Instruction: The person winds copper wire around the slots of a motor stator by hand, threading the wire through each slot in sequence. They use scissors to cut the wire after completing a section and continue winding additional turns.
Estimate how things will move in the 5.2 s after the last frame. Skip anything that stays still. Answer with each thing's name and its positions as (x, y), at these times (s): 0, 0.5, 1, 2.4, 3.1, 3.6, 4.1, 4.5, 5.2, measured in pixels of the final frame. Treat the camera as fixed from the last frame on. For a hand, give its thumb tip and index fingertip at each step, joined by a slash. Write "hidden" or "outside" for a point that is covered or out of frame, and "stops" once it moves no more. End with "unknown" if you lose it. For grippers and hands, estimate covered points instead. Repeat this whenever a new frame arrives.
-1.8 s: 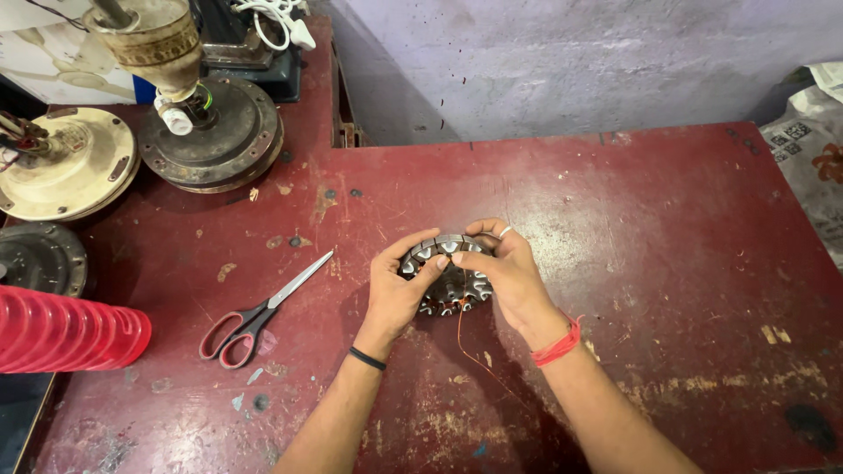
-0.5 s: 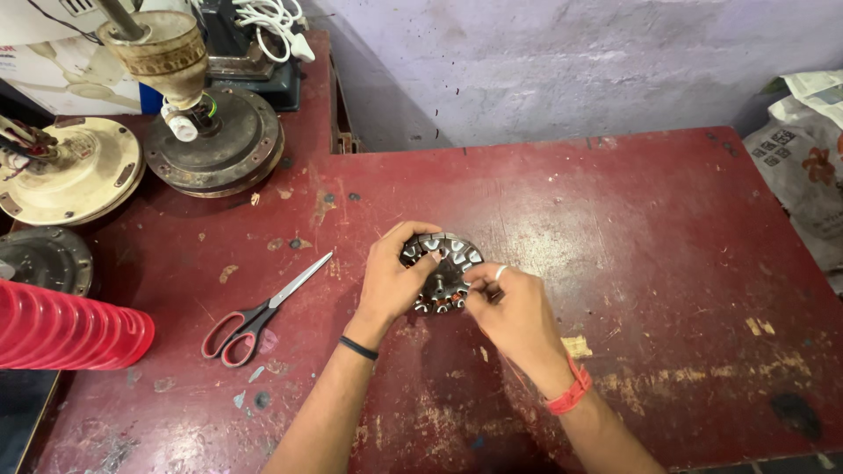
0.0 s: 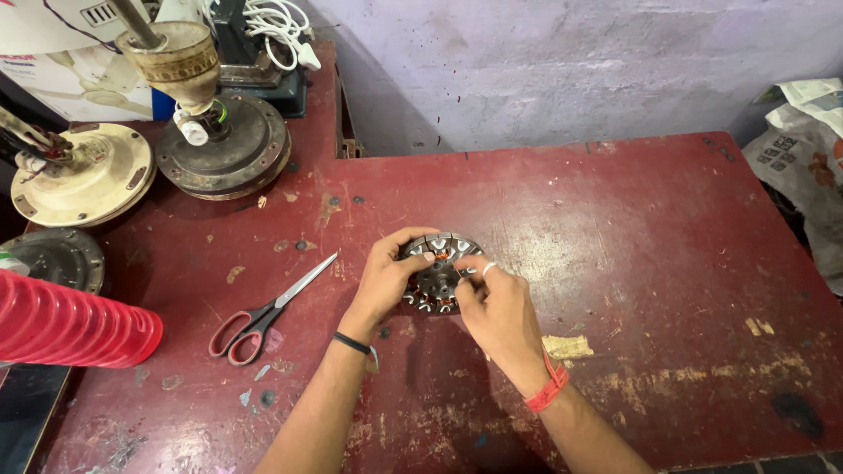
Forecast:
red and black scissors: (271, 311) (271, 311) (285, 311) (406, 367) (649, 273) (553, 269) (514, 231) (529, 238) (506, 328)
left hand: (428, 259)/(437, 237) (412, 258)/(400, 221) (310, 295)/(310, 276) (431, 266)/(435, 232) (438, 254)/(437, 234) stops
right hand: (466, 284)/(459, 265) (469, 312)/(477, 283) (491, 309)/(494, 291) (457, 340)/(440, 321) (544, 290)/(536, 280) (472, 264)/(468, 255) (454, 252)/(453, 244) (453, 255)/(451, 248) (455, 283)/(453, 268)

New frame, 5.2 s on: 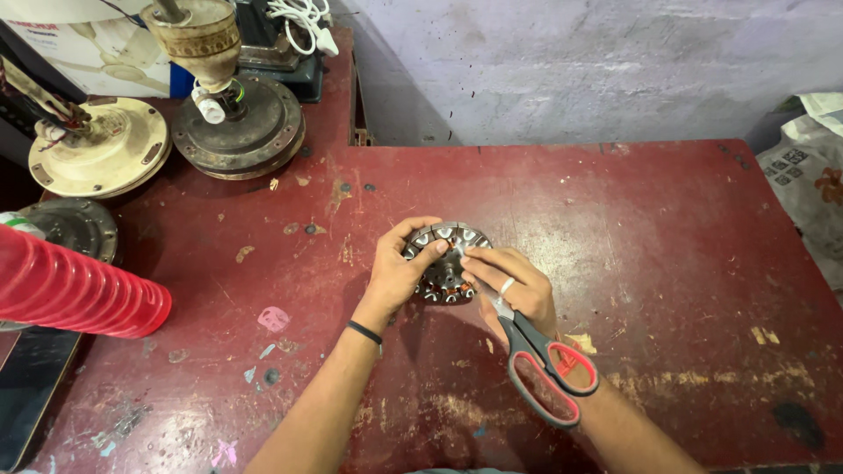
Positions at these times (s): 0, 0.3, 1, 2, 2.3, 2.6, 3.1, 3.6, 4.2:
red and black scissors: (512, 321) (497, 315) (490, 310) (495, 314) (526, 327) (525, 309) (527, 302) (579, 283) (556, 292)
left hand: (444, 244)/(441, 225) (449, 244)/(444, 224) (446, 244)/(446, 232) (445, 246)/(444, 236) (458, 250)/(455, 237) (458, 252)/(457, 238) (454, 251)/(452, 240) (443, 240)/(437, 219) (432, 244)/(436, 218)
right hand: (463, 274)/(462, 259) (464, 268)/(460, 254) (467, 273)/(456, 253) (462, 278)/(455, 255) (477, 274)/(474, 257) (472, 268)/(471, 251) (474, 270)/(470, 257) (552, 306)/(550, 318) (454, 267)/(464, 252)

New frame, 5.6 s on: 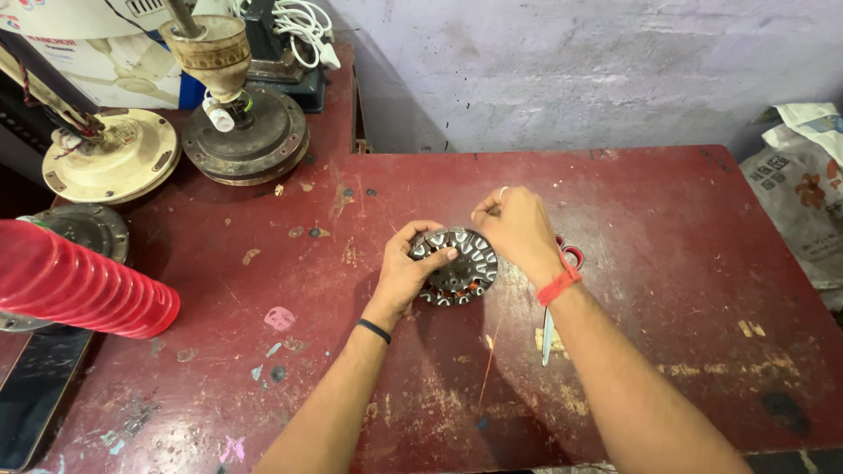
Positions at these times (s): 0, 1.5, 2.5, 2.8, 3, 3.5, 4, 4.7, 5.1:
thin copper wire: (494, 329) (451, 253) (448, 314) (445, 326) (442, 336) hidden hidden (466, 320) (464, 321)
left hand: (455, 254)/(444, 228) (438, 238)/(451, 227) (449, 245)/(452, 241) (461, 256)/(455, 244) (461, 259)/(457, 250) (453, 255)/(453, 249) (453, 253)/(453, 246) (437, 238)/(443, 237) (434, 251)/(448, 228)
right hand: (477, 213)/(480, 213) (456, 254)/(455, 249) (449, 325)/(454, 330) (445, 345)/(450, 350) (440, 352)/(448, 355) (477, 426)/(463, 412) (756, 445)/(708, 448) (460, 275)/(443, 257) (460, 275)/(447, 271)

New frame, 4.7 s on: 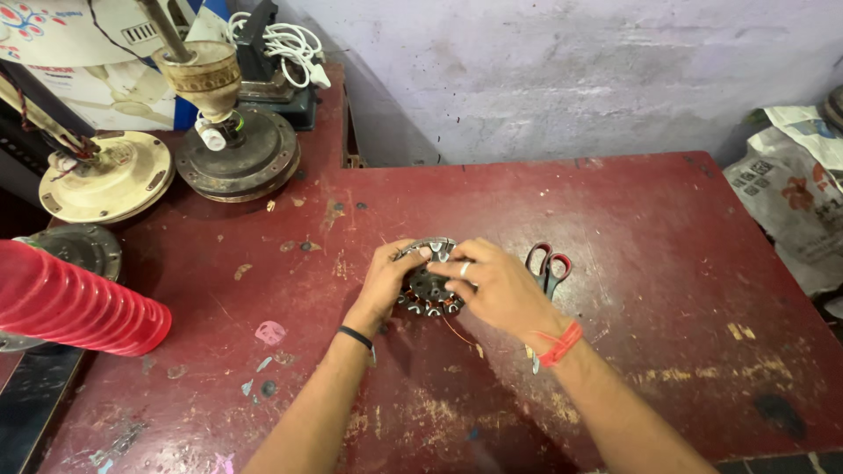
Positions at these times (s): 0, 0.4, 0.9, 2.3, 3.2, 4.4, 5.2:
thin copper wire: (454, 330) (453, 332) (460, 255) (455, 262) (436, 282) hidden (428, 358)
left hand: (426, 250)/(432, 249) (423, 263)/(436, 240) (413, 280)/(442, 269) (415, 270)/(439, 226) (417, 253)/(431, 245) (436, 261)/(435, 233) (430, 263)/(432, 235)
right hand: (448, 286)/(431, 268) (448, 285)/(436, 283) (466, 258)/(463, 251) (462, 264)/(457, 256) (444, 287)/(440, 284) (431, 434)/(428, 417) (443, 265)/(446, 248)

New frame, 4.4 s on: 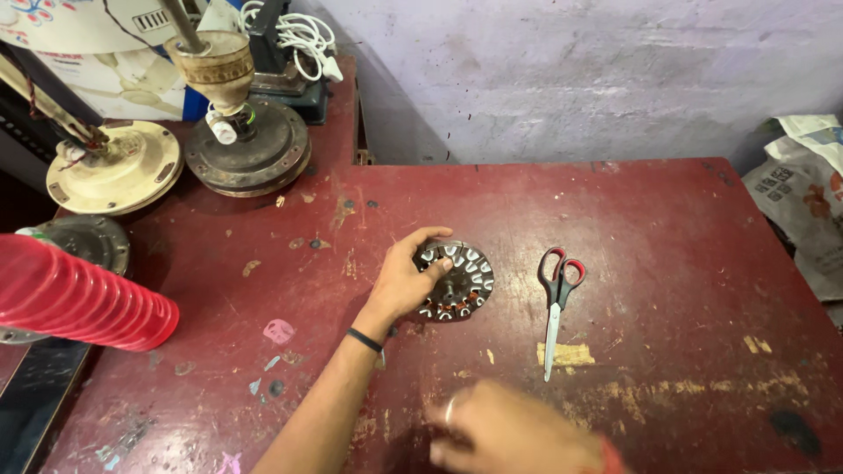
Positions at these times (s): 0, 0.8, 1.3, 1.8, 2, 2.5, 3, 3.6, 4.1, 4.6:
thin copper wire: hidden (437, 363) (441, 362) (442, 329) (439, 361) (448, 361) (458, 361) (476, 355) (452, 340) (457, 359)
left hand: (446, 264)/(447, 235) (440, 266)/(444, 238) (435, 263)/(449, 246) (442, 262)/(449, 245) (443, 261)/(448, 244) (430, 263)/(446, 238) (426, 274)/(452, 255) (473, 300)/(458, 305) (438, 263)/(448, 281) (430, 234)/(432, 235)
right hand: (440, 443)/(436, 425) (454, 268)/(456, 250) (449, 288)/(466, 280) (463, 330)/(455, 333) (456, 398)/(451, 401) (451, 370)/(440, 356) (459, 288)/(445, 279) (472, 296)/(458, 276) (468, 271)/(466, 258) (469, 271)/(462, 246)

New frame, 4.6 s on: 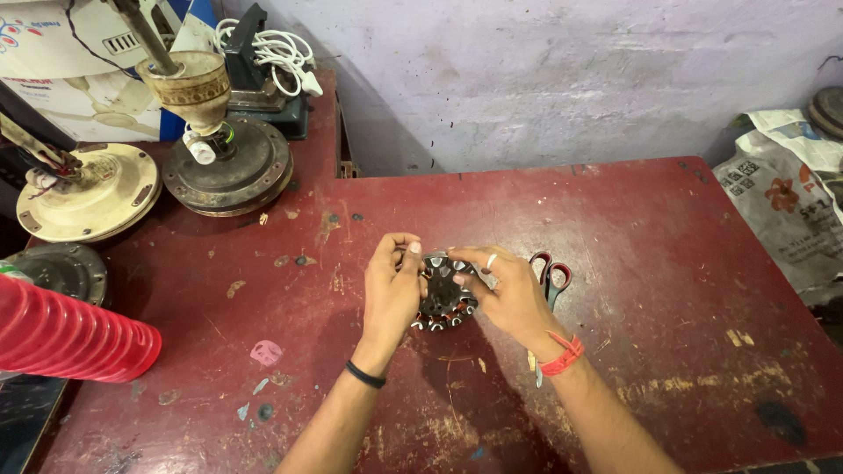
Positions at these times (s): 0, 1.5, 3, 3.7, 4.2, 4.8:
thin copper wire: (449, 369) (456, 347) (455, 360) (448, 346) (455, 374) (477, 384)
left hand: (417, 244)/(420, 244) (426, 266)/(422, 270) (438, 334)/(445, 327) (445, 374)/(456, 370) (438, 279)/(430, 248) (450, 277)/(446, 258)
right hand: (457, 279)/(450, 255) (444, 271)/(434, 262) (448, 283)/(443, 270) (448, 280)/(444, 272) (456, 277)/(450, 266) (479, 373)/(475, 355)

